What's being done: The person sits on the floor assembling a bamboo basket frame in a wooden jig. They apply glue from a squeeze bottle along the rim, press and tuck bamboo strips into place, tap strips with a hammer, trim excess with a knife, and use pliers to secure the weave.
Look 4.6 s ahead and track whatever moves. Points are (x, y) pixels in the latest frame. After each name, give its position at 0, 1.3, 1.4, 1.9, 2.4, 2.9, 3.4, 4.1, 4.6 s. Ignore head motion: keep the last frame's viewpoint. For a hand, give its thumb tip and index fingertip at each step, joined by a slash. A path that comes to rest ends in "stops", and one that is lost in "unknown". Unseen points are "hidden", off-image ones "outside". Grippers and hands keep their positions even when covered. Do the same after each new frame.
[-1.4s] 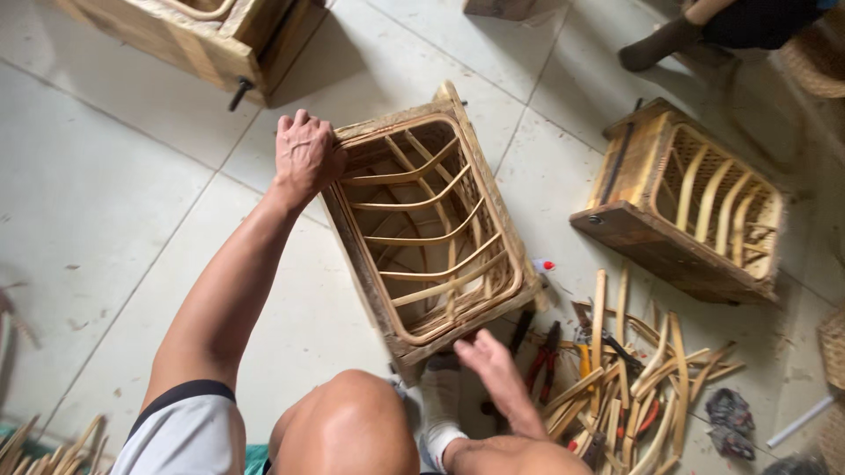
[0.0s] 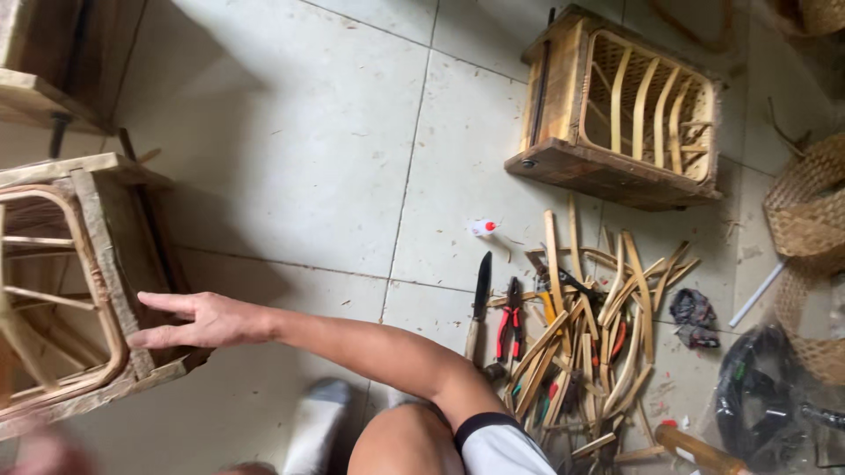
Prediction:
wooden jig with dark-rimmed basket: (69, 284) (25, 309) stops
wooden jig with pale woven basket: (623, 112) (558, 119) (535, 130) (385, 206) (361, 256) (368, 264) (368, 258) (355, 236) (361, 222)
dark-headed hammer: (494, 376) (494, 376) (494, 376) (494, 376) (494, 376) (515, 390) (390, 366) (266, 361) (281, 250)
left hand: (147, 369)/(80, 357) (48, 343)/outside (112, 300)/outside (307, 302)/(296, 270) (319, 364)/(322, 326) (317, 365)/(348, 338) (284, 323)/(270, 293) (247, 323)/(278, 296) (298, 317)/(282, 295)
right hand: (123, 341)/(125, 283) (460, 154)/(468, 153) (434, 171)/(445, 166) (373, 339)/(372, 299) (476, 396)/(502, 379) (512, 410)/(512, 408) (426, 368)/(420, 341) (343, 355)/(322, 327) (318, 259)/(307, 227)

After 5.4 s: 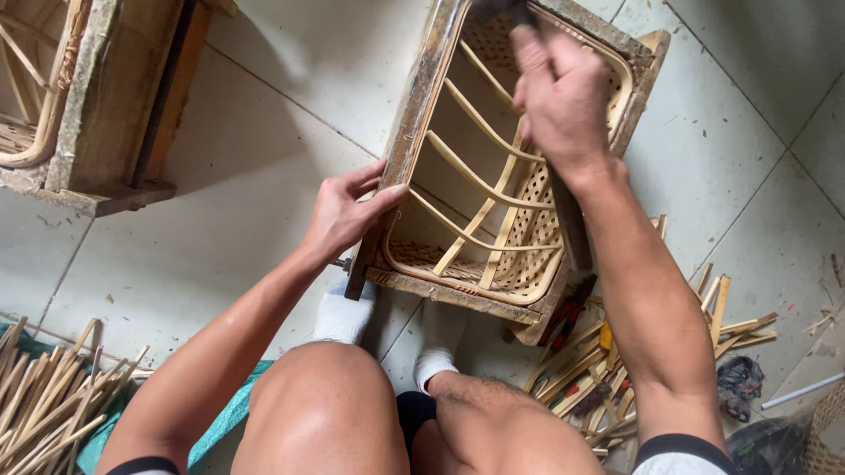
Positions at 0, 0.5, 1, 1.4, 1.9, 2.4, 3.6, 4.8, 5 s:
wooden jig with pale woven basket: (502, 172) (497, 174) (495, 169) (495, 175) (499, 164) (504, 168) (486, 196) (492, 168) (491, 163)
dark-headed hammer: (544, 119) (519, 56) (685, 112) (677, 172) (586, 38) (488, 14) (520, 382) (500, 363) (500, 363)
red-handled pliers: (565, 314) (565, 314) (565, 314) (565, 314) (565, 314) (565, 314) (565, 314) (618, 233) (529, 117)
left hand: (400, 194)/(384, 161) (401, 189)/(391, 152) (394, 191)/(388, 155) (404, 301)/(424, 258) (384, 295)/(420, 263) (406, 300)/(411, 250) (395, 301)/(411, 273) (434, 90)/(418, 50) (437, 94)/(425, 49)
right hand: (523, 37)/(506, 45) (514, 74)/(507, 55) (668, 103)/(650, 97) (649, 182)/(643, 162) (583, 51)/(575, 30) (493, 27)/outside (516, 387)/(521, 374) (605, 264)/(597, 246) (549, 171)/(531, 152)

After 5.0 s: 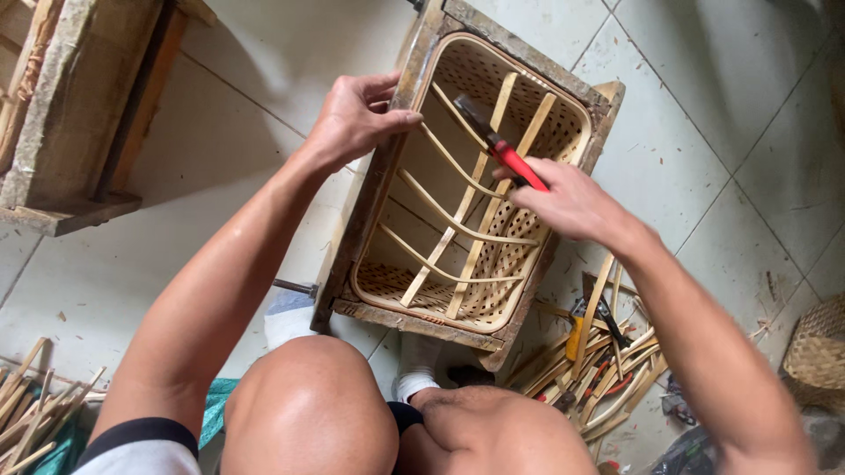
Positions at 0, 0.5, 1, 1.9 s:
red-handled pliers: (502, 148) (470, 135) (474, 132) (549, 375)
left hand: (414, 120)/(403, 75) (421, 123)/(406, 71) (416, 125)/(406, 77) (353, 333)/(388, 308)
right hand: (519, 199)/(502, 178) (489, 180)/(477, 169) (503, 177)/(507, 179) (538, 376)/(528, 380)

